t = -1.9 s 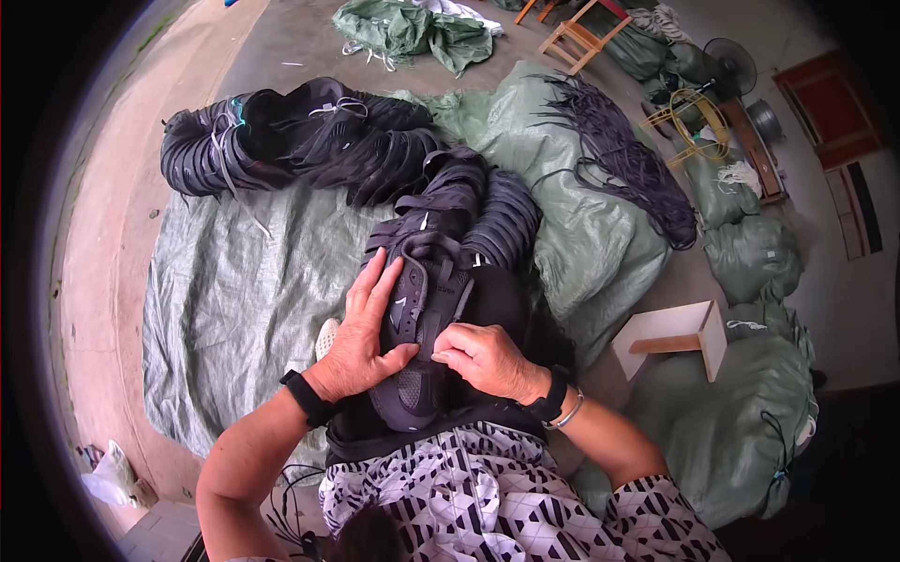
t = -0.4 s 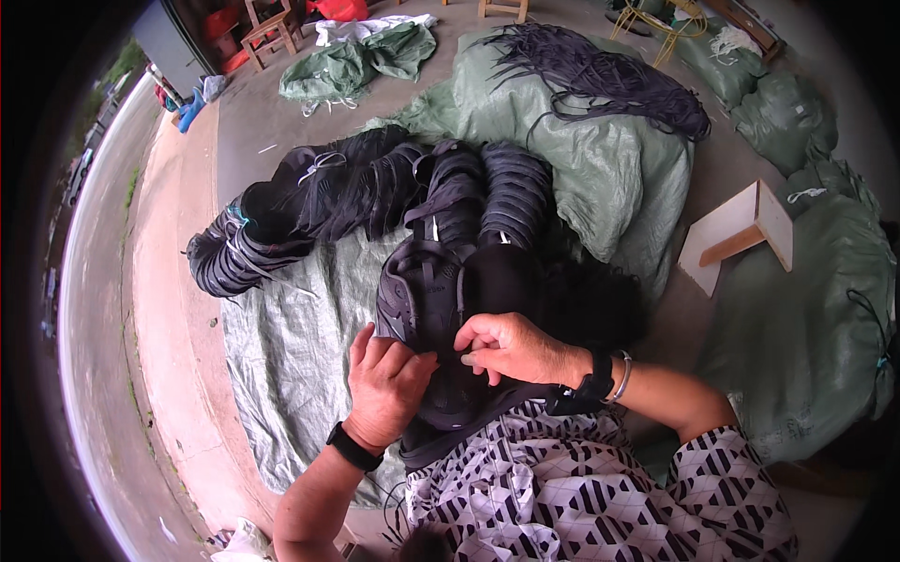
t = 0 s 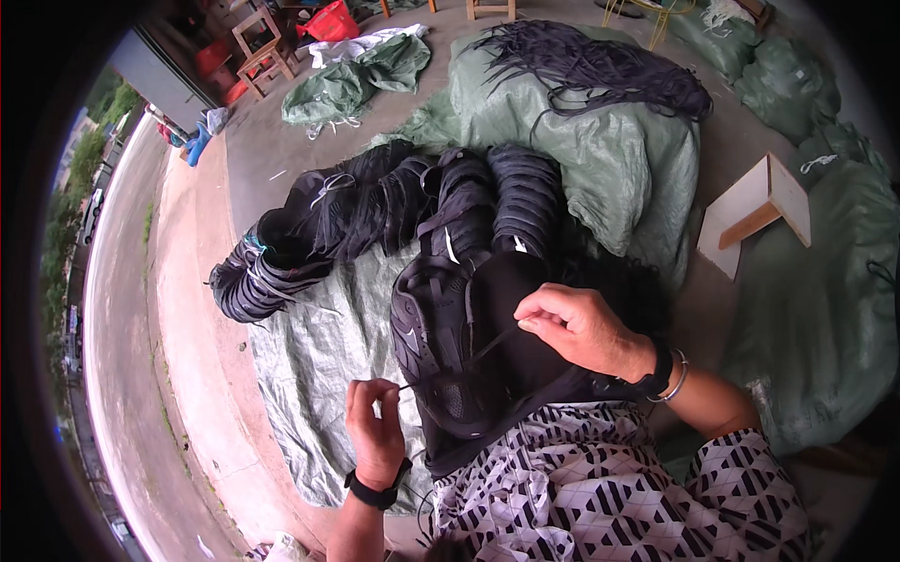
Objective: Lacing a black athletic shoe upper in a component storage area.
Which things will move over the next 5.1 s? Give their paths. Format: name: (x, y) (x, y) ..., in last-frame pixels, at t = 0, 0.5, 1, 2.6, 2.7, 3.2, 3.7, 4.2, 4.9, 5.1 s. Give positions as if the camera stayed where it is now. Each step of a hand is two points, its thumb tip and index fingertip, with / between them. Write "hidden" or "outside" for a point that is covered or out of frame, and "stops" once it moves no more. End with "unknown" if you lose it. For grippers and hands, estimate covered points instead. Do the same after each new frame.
black athletic shoe upper: (444, 346) (444, 346) (444, 346) (444, 346) (444, 346) (454, 341) (453, 327) (443, 327) (445, 333) (452, 332)
dark flat shoelace: (450, 372) (454, 372) (450, 371) (453, 374) (454, 374) (480, 365) (487, 358) (478, 355) (439, 333) (449, 329)
left hand: (398, 391)/(399, 390) (411, 400)/(425, 412) (293, 466)/(308, 465) (398, 340)/(410, 339) (422, 336)/(433, 334) (470, 350)/(456, 358) (478, 351)/(470, 349) (474, 356)/(466, 358) (399, 307)/(429, 317) (431, 305)/(452, 311)
right hand: (526, 325)/(523, 317) (509, 360)/(517, 357) (597, 239)/(588, 227) (488, 333)/(489, 329) (485, 337)/(485, 333) (494, 369)/(498, 366) (493, 367)/(501, 368) (482, 367)/(492, 371) (485, 371)/(473, 346) (480, 373)/(473, 350)

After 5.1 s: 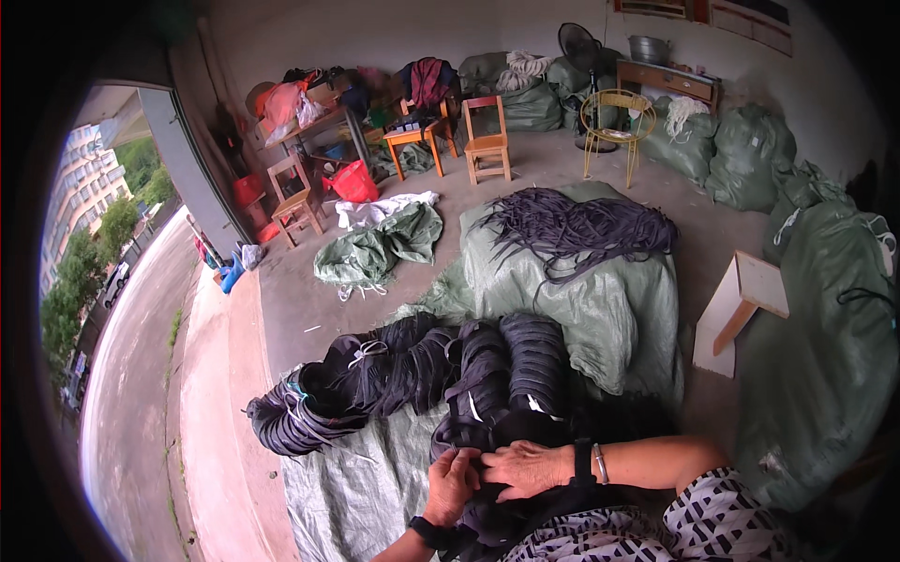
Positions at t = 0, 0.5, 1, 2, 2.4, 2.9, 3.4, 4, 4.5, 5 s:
black athletic shoe upper: (480, 471) (480, 454) (478, 449) (480, 451) (482, 446) (486, 458) (479, 473) (470, 473) stops
dark flat shoelace: (477, 468) (492, 469) (487, 467) (494, 469) (499, 468) (500, 472) (473, 466) (485, 493) (493, 493) (488, 487)
left hand: (463, 451)/(479, 455) (493, 483)/(482, 489) (494, 492)/(480, 490) (497, 485)/(482, 489) (498, 490)/(481, 494) (492, 487)/(483, 486) (464, 459)/(463, 463) (452, 494)/(458, 494) (476, 509)/(477, 515) (470, 506)/(467, 511)
right hand: (503, 499)/(496, 483) (510, 499)/(505, 484) (504, 494)/(496, 482) (515, 498)/(507, 485) (517, 493)/(511, 484) (522, 494)/(518, 483) (480, 453)/(486, 475) (578, 364)/(569, 382) (553, 482)/(552, 484) (491, 455)/(492, 460)

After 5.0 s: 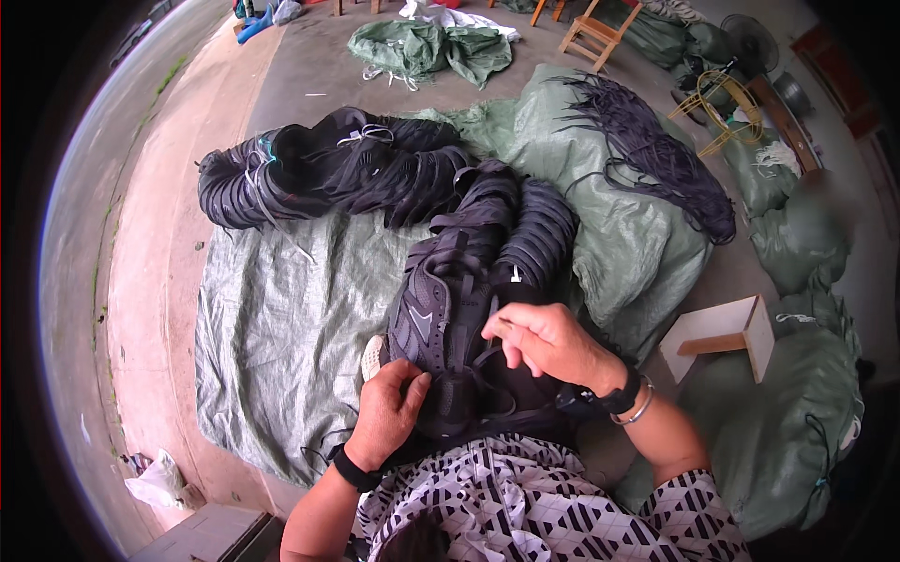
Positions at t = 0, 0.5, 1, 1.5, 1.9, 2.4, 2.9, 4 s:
black athletic shoe upper: (440, 341) (436, 349) (435, 349) (439, 341) (446, 336) (453, 336) (458, 344) (487, 362)
dark flat shoelace: (464, 368) (442, 366) (440, 366) (438, 365) (441, 353) (448, 357) (422, 358) (455, 306)
left hand: (426, 380)/(417, 383) (423, 377)/(416, 385) (428, 378)/(421, 383) (434, 379)/(425, 379) (433, 378)/(438, 337) (433, 380)/(433, 348) (428, 378)/(419, 359) (452, 327)/(450, 312)
right hand: (498, 333)/(491, 338) (457, 324)/(453, 344) (459, 348)/(444, 361) (446, 354)/(443, 375) (452, 368)/(445, 362) (453, 362)/(446, 360) (445, 369)/(441, 359) (463, 274)/(439, 291)

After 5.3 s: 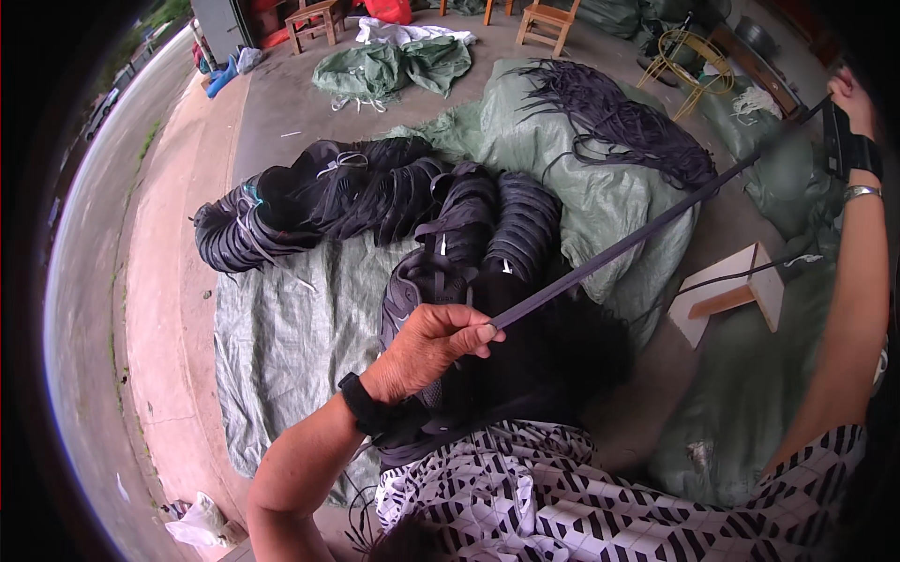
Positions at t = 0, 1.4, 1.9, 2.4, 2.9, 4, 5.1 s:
dark flat shoelace: (541, 298) (445, 348) (451, 350) (439, 364) (433, 362) (426, 342) (422, 355)
left hand: (492, 328)/(500, 335) (393, 382)/(401, 371) (419, 373)/(422, 364) (413, 385)/(406, 375) (397, 371)/(394, 360) (408, 372)/(395, 344) (170, 348)/(171, 354)

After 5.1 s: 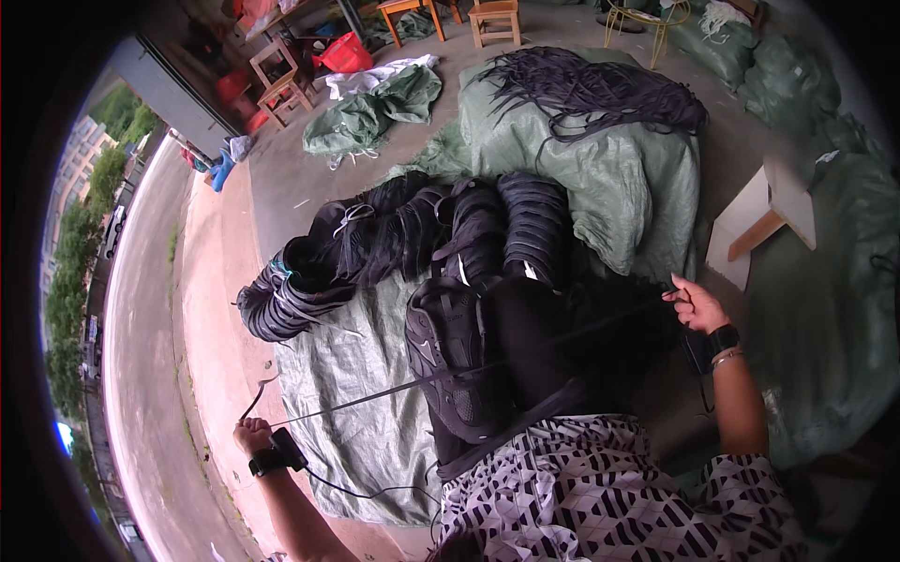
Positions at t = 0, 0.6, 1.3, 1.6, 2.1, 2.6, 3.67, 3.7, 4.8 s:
black athletic shoe upper: (454, 360) (454, 360) (454, 360) (454, 360) (454, 357) (453, 357) (465, 348) (466, 348) (475, 359)
dark flat shoelace: (454, 372) (452, 375) (466, 373) (467, 375) (460, 375) (467, 374) (472, 346) (473, 347) (463, 328)
left hand: (239, 418)/(241, 423) (321, 368)/(341, 384) (417, 372)/(427, 377) (432, 382)/(440, 393) (433, 377)/(442, 390) (444, 375)/(437, 380) (465, 343)/(474, 337) (470, 341)/(481, 332) (465, 330)/(467, 335)
right hand: (673, 273)/(674, 292) (536, 294)/(523, 285) (506, 367)/(503, 367) (493, 360)/(501, 361) (488, 365)/(486, 353) (500, 365)/(485, 345) (504, 370)/(488, 355) (506, 371)/(487, 355) (486, 332)/(481, 331)

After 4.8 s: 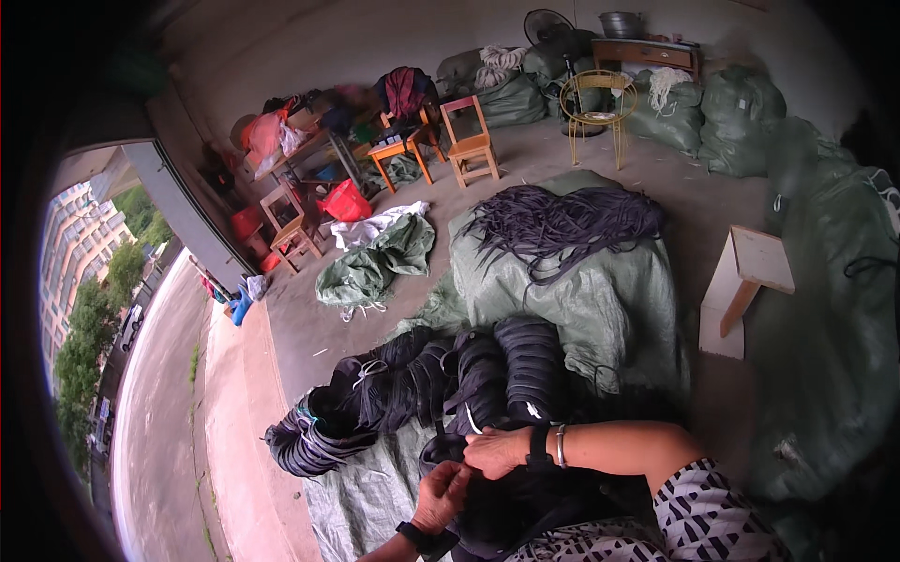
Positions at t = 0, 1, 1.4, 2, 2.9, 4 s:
black athletic shoe upper: (475, 492) (428, 483) (428, 483) (428, 483) (428, 483) (448, 490)
dark flat shoelace: (467, 468) (451, 492) (448, 495) (472, 497) (467, 495) (459, 498)
left hand: (466, 471)/(469, 474) (419, 468)/(428, 473) (433, 475)/(434, 477) (296, 532)/(303, 539) (441, 508)/(441, 503) (442, 510)/(434, 510)
right hand: (487, 468)/(483, 468) (477, 490)/(467, 483) (445, 502)/(444, 494) (684, 292)/(678, 297) (494, 461)/(504, 470) (484, 505)/(483, 496)

